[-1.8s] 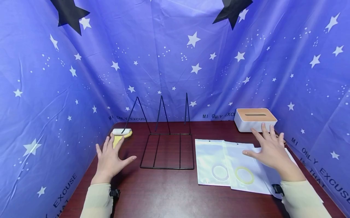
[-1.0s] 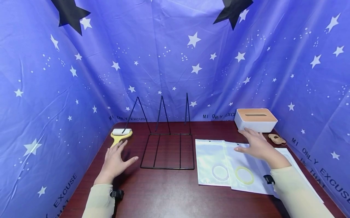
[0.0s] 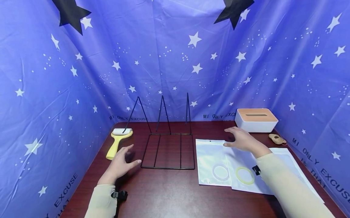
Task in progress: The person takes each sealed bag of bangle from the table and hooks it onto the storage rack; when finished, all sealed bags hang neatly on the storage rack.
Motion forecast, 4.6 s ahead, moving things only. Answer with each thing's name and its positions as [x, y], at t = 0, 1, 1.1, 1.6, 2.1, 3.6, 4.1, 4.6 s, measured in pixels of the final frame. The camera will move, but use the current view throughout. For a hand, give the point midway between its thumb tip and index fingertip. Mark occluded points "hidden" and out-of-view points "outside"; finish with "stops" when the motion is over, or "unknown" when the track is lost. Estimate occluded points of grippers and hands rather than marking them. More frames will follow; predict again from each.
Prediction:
sealed bag with pale lavender bangle: [213, 162] [213, 162] [213, 162] [213, 162] [213, 162] [210, 155] stops
left hand: [138, 153] [144, 162] stops
right hand: [227, 138] [222, 143] [222, 143] [221, 144] [221, 143] [220, 134] [222, 133] [223, 133]

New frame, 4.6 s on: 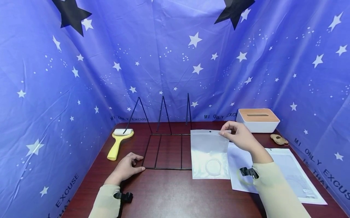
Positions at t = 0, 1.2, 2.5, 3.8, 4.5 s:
sealed bag with pale lavender bangle: [210, 154] [210, 157] [193, 155] [173, 156] [165, 154]
left hand: [146, 165] [146, 165] [145, 165] [153, 167] [153, 166]
right hand: [224, 133] [227, 139] [208, 135] [186, 138] [178, 140]

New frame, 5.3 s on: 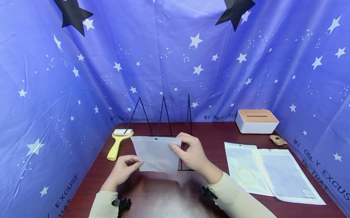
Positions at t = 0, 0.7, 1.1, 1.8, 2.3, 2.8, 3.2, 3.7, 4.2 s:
sealed bag with pale lavender bangle: [157, 154] [144, 152] [140, 151] [131, 149] [129, 148] [131, 146] [132, 144] [133, 139] [135, 133]
left hand: [143, 164] [132, 161] [127, 158] [121, 157] [119, 157] [120, 156] [120, 154] [121, 148] [123, 144]
right hand: [173, 147] [161, 145] [156, 145] [147, 143] [144, 142] [145, 139] [148, 135] [149, 129] [151, 122]

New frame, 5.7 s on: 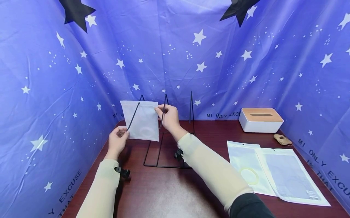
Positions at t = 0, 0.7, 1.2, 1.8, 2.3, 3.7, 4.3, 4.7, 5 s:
left hand: [129, 131] [130, 131] [129, 131] [129, 132] [128, 134] [143, 150] [147, 155] [147, 157] [148, 159]
right hand: [157, 108] [157, 108] [157, 108] [158, 110] [162, 114] [207, 127] [242, 123] [253, 121] [257, 122]

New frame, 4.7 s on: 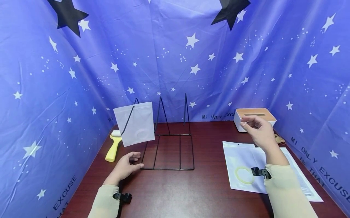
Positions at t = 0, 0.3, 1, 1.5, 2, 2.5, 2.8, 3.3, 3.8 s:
right hand: [246, 121] [250, 122] [253, 125] [250, 131] [251, 135] [251, 140] [250, 142] stops

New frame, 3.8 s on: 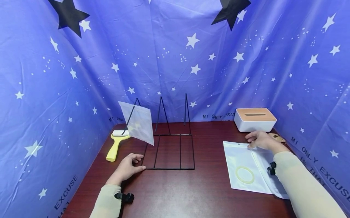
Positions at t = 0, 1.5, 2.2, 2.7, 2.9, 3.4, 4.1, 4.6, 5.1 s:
sealed bag with yellow bangle: [244, 167] [244, 166] [240, 163] [235, 160] [233, 159] [230, 159] [225, 158] [219, 159] [214, 157]
right hand: [251, 144] [250, 145] [243, 138] [238, 136] [237, 135] [235, 136] [234, 133] [236, 139] [233, 141]

